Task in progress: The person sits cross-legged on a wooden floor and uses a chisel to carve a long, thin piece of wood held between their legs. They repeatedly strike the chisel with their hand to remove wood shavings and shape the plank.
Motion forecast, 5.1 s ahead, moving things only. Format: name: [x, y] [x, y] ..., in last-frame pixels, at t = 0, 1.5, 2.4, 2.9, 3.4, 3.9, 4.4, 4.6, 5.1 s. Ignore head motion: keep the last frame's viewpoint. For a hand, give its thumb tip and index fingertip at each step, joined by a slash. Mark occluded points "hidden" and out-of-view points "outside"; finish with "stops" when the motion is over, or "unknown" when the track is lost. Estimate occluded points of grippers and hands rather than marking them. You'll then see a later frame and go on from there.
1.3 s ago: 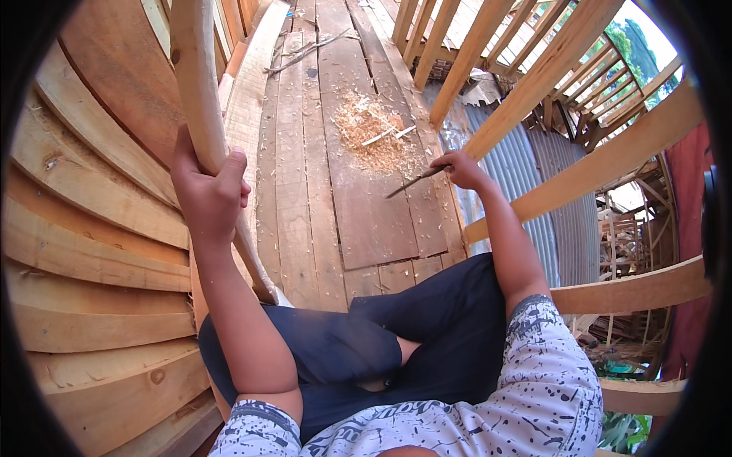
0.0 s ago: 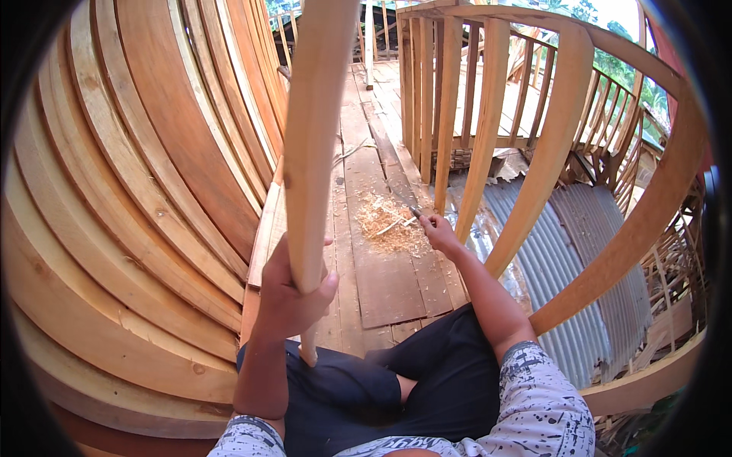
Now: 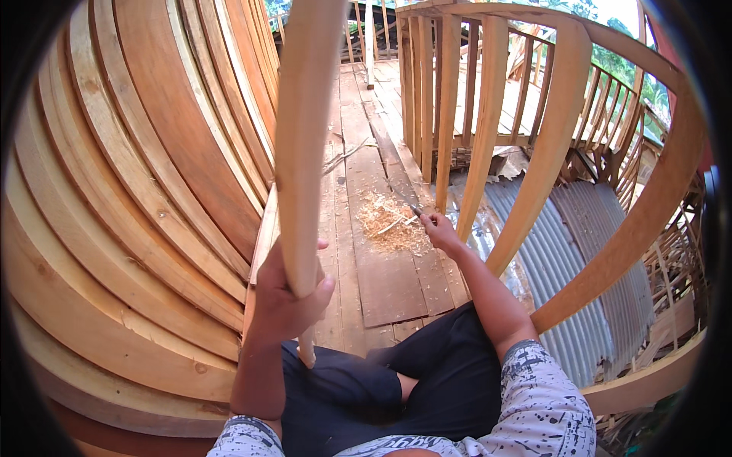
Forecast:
long pale wooden stick: [300, 183] [362, 286] [327, 300] [321, 309] [330, 318] [330, 318] stops
metal carving knife: [414, 209] [393, 221] [393, 216] [390, 226] [363, 256] [359, 263] [344, 281] [339, 287] [334, 296]
left hand: [326, 282]/[318, 243] [347, 423]/[341, 411] [313, 317]/[334, 323] [308, 317]/[329, 319] [321, 326]/[341, 333] [318, 324]/[338, 331] [320, 315]/[339, 324] [311, 315]/[332, 323] [313, 317]/[335, 326]
right hand: [420, 216]/[424, 224] [367, 247]/[361, 251] [391, 226]/[380, 248] [387, 238]/[381, 248] [367, 266]/[367, 277] [364, 273]/[369, 282] [356, 290]/[363, 292] [351, 293]/[360, 296] [342, 295]/[358, 305]

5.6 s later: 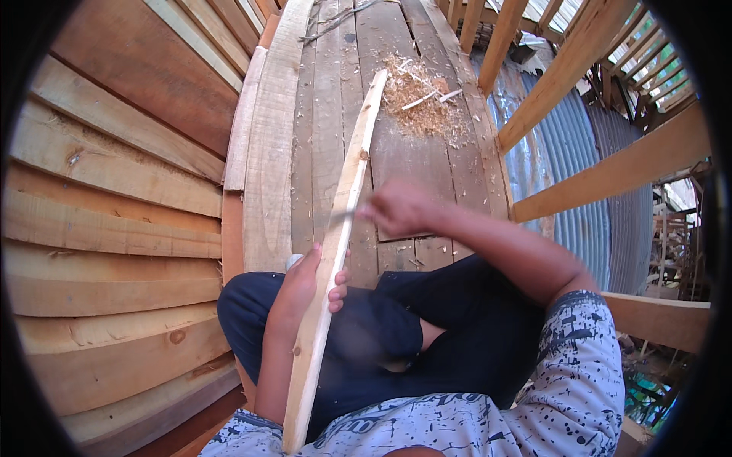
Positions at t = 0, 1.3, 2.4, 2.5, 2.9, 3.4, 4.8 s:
metal carving knife: [349, 214] [348, 186] [338, 217] [354, 176] [346, 191] [359, 157] [372, 134]
left hand: [318, 241]/[349, 255] [312, 240]/[334, 258] [311, 239]/[333, 253] stops
right hand: [361, 211]/[385, 212] [362, 199]/[387, 202] [359, 196]/[379, 196] [364, 189]/[382, 189] [363, 188]/[380, 187] [370, 178]/[388, 180] [384, 138]/[382, 148]

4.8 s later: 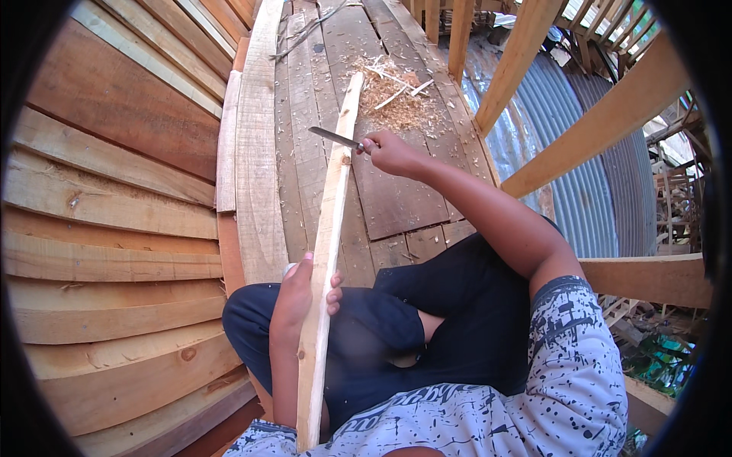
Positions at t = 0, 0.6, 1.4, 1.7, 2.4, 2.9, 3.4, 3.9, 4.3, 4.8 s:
long pale wooden stick: [329, 231] [330, 229] [329, 235] [329, 235] [327, 238] [329, 236] [326, 234] [327, 236] [324, 234] [275, 237]
metal carving knife: [350, 143] [348, 147] [330, 242] [330, 243] [337, 198] [340, 185] [338, 184] [339, 185] [380, 116] [375, 147]
left hand: [309, 253]/[331, 263] [311, 254]/[334, 264] [313, 253]/[334, 263] [311, 252]/[334, 266] [307, 250]/[331, 264] [310, 253]/[331, 263] [306, 250]/[328, 264] [308, 255]/[331, 270] [302, 261]/[327, 272] [260, 268]/[285, 269]
right hand: [362, 145]/[363, 154] [360, 149]/[374, 160] [346, 222]/[372, 233] [349, 215]/[374, 227] [351, 188]/[372, 196] [350, 184]/[370, 192] [350, 178]/[370, 188] [345, 185]/[370, 194] [392, 120]/[404, 137] [394, 170]/[393, 162]

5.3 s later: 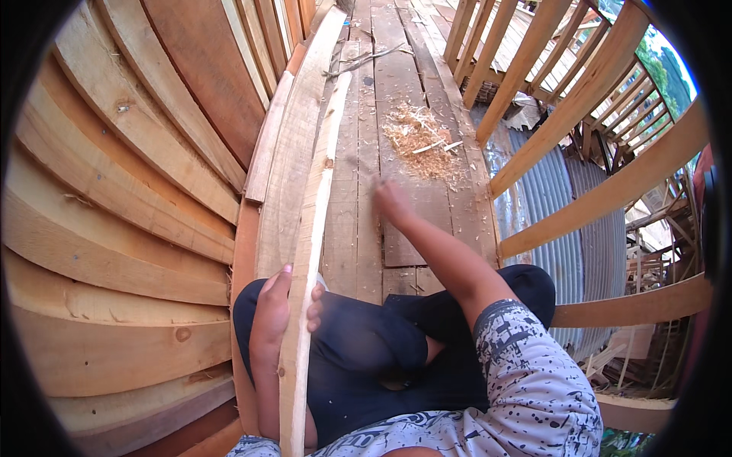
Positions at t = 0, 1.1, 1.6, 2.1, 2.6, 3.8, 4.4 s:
metal carving knife: [369, 173] [355, 161] [371, 133] [350, 135] [391, 120] [382, 243] [414, 186]
right hand: [378, 192]/[372, 180] [371, 170]/[374, 162] [372, 150]/[374, 135] [367, 144]/[367, 132] [382, 141]/[384, 127] [408, 235]/[384, 230] [425, 210]/[406, 197]

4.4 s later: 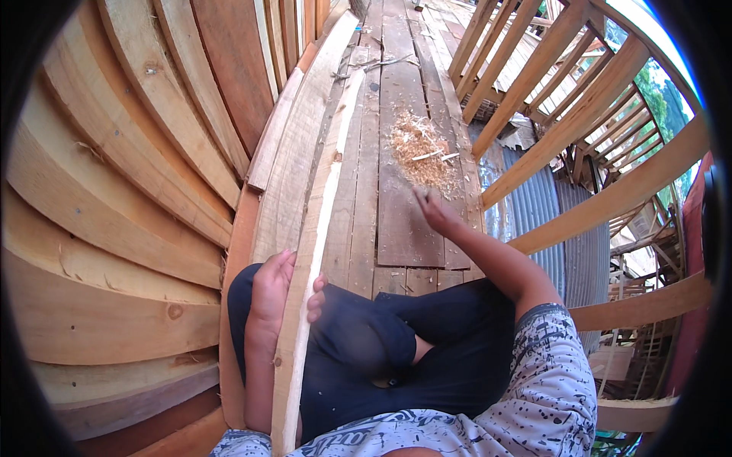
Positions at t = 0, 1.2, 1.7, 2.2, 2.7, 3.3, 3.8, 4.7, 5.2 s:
long pale wooden stick: [315, 228] [298, 225] [297, 218] [304, 214] [301, 215] [301, 213] [300, 212] [303, 211] [297, 215]
metal carving knife: [413, 190] [388, 164] [354, 165] [346, 162] [358, 142] [328, 158] [326, 146] [335, 146] [318, 235]
left hand: [286, 249]/[318, 253] [268, 249]/[301, 252] [265, 246]/[299, 250] [267, 246]/[304, 249] [265, 249]/[302, 251] [263, 251]/[299, 251] [264, 252]/[299, 250] [271, 251]/[302, 250] [256, 247]/[298, 249]
right hand: [421, 214]/[404, 200] [395, 192]/[389, 174] [374, 189]/[361, 171] [363, 180]/[357, 163] [354, 172]/[355, 153] [336, 181]/[333, 160] [331, 162]/[333, 145] [343, 165]/[343, 145] [346, 263]/[328, 231]

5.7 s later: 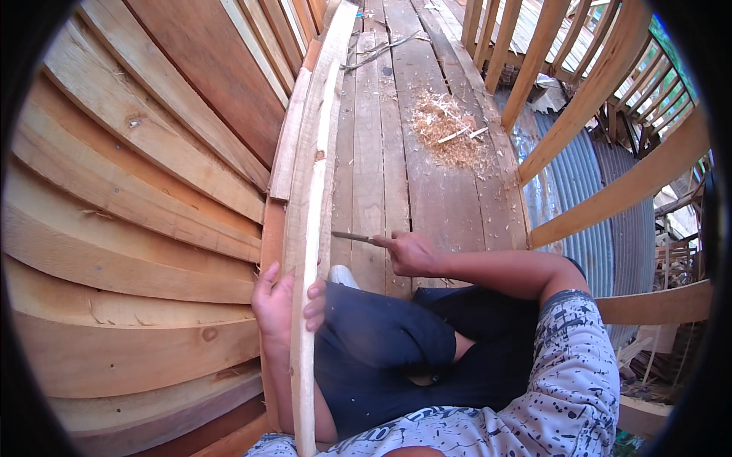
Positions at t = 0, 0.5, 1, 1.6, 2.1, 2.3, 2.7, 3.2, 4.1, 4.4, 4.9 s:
long pale wooden stick: [308, 231] [313, 230] [314, 230] [318, 229] [317, 230] [319, 230] [319, 230] [321, 228] [320, 225] [322, 225] [325, 223]
metal carving knife: [364, 239] [364, 224] [367, 208] [381, 175] [365, 166] [363, 181] [365, 166] [398, 140] [382, 134] [398, 126] [393, 128]
right hand: [398, 256]/[376, 238] [398, 226]/[373, 212] [404, 210]/[383, 200] [403, 197]/[389, 182] [385, 199]/[378, 176] [384, 201]/[377, 178] [380, 187]/[372, 165] [391, 172]/[389, 150] [396, 157]/[394, 139] [406, 151]/[406, 131] [403, 144]/[401, 127]

